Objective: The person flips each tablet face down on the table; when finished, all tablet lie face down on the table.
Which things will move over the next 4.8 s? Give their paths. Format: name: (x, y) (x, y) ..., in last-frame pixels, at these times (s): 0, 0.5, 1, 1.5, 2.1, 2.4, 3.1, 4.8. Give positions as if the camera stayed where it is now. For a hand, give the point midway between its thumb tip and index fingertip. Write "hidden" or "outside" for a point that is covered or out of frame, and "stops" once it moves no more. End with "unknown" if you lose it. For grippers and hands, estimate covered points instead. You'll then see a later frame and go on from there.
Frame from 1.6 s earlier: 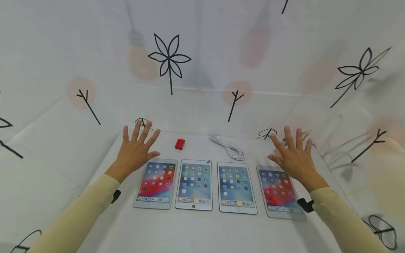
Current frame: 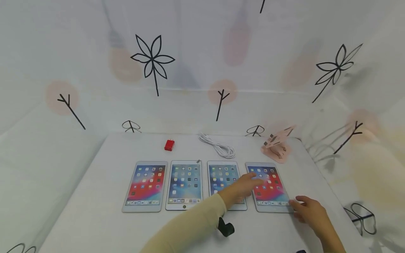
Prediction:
gold tablet with red wallpaper: (268, 186) (268, 186) (270, 181) (264, 177) (263, 173) (269, 178) (271, 182) (267, 184)
left hand: (268, 179) (270, 179) (268, 175) (268, 170) (262, 166) (262, 170) (263, 179) (234, 173)
right hand: (299, 202) (303, 201) (299, 194) (281, 192) (282, 193) (288, 198) (294, 199) (286, 194)

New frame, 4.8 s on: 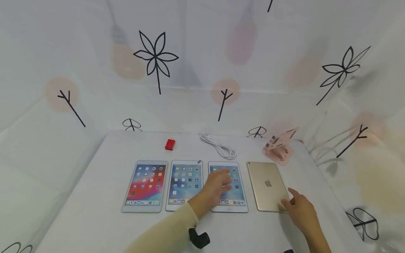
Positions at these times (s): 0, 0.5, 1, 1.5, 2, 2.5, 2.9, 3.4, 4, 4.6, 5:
gold tablet with blue wallpaper: (227, 186) (227, 186) (228, 186) (228, 184) (227, 182) (225, 180) (226, 176) (233, 173) (233, 174) (234, 180) (233, 184)
left hand: (236, 175) (224, 180) (222, 179) (226, 178) (230, 179) (230, 167) (233, 160) (226, 158) (222, 163) (219, 173) (220, 174)
right hand: (288, 196) (255, 192) (253, 192) (254, 190) (247, 188) (239, 188) (233, 190) (236, 192) (253, 193) (256, 197) (254, 201)

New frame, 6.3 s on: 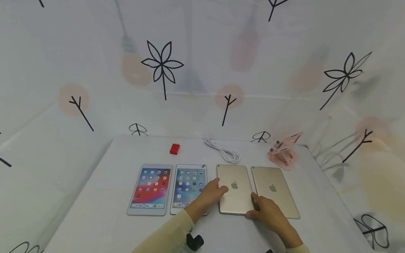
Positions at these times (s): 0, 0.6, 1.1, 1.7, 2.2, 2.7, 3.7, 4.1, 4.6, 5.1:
gold tablet with blue wallpaper and corner sticker: (189, 188) (189, 188) (189, 188) (189, 188) (191, 190) (190, 187) (185, 181) (189, 176) (192, 178) (193, 183)
left hand: (229, 185) (231, 189) (226, 187) (186, 178) (185, 180) (186, 179) (184, 170) (180, 166) (182, 170) (184, 178)
right hand: (256, 206) (255, 207) (250, 197) (219, 187) (211, 186) (210, 185) (197, 187) (209, 190) (214, 192) (214, 195)

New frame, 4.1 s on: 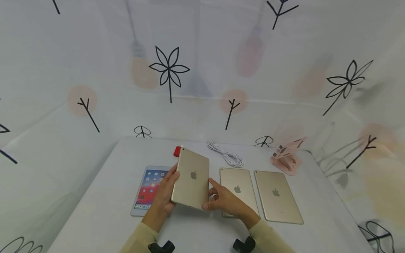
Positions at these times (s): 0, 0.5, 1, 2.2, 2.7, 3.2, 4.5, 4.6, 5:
gold tablet with blue wallpaper and corner sticker: (192, 178) (196, 180) (196, 185) (200, 187) stops
left hand: (184, 167) (186, 172) (187, 180) (192, 185) (194, 186) (164, 181) (145, 185) (146, 184) (152, 177)
right hand: (212, 192) (217, 194) (217, 198) (219, 202) (218, 204) (190, 193) (176, 184) (177, 184) (162, 185)

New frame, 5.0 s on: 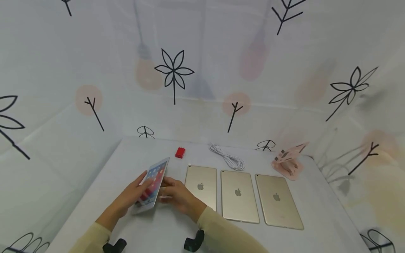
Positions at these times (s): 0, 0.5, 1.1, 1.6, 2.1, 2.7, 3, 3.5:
gold tablet with red wallpaper: (153, 186) (148, 181) (150, 178) (151, 176) (155, 179) (161, 180) (161, 181) hidden
left hand: (154, 177) (157, 175) (147, 170) (143, 169) (144, 174) (146, 176) (147, 178) unknown
right hand: (164, 185) (153, 191) (157, 188) (166, 191) (168, 194) (172, 194) (173, 197) unknown

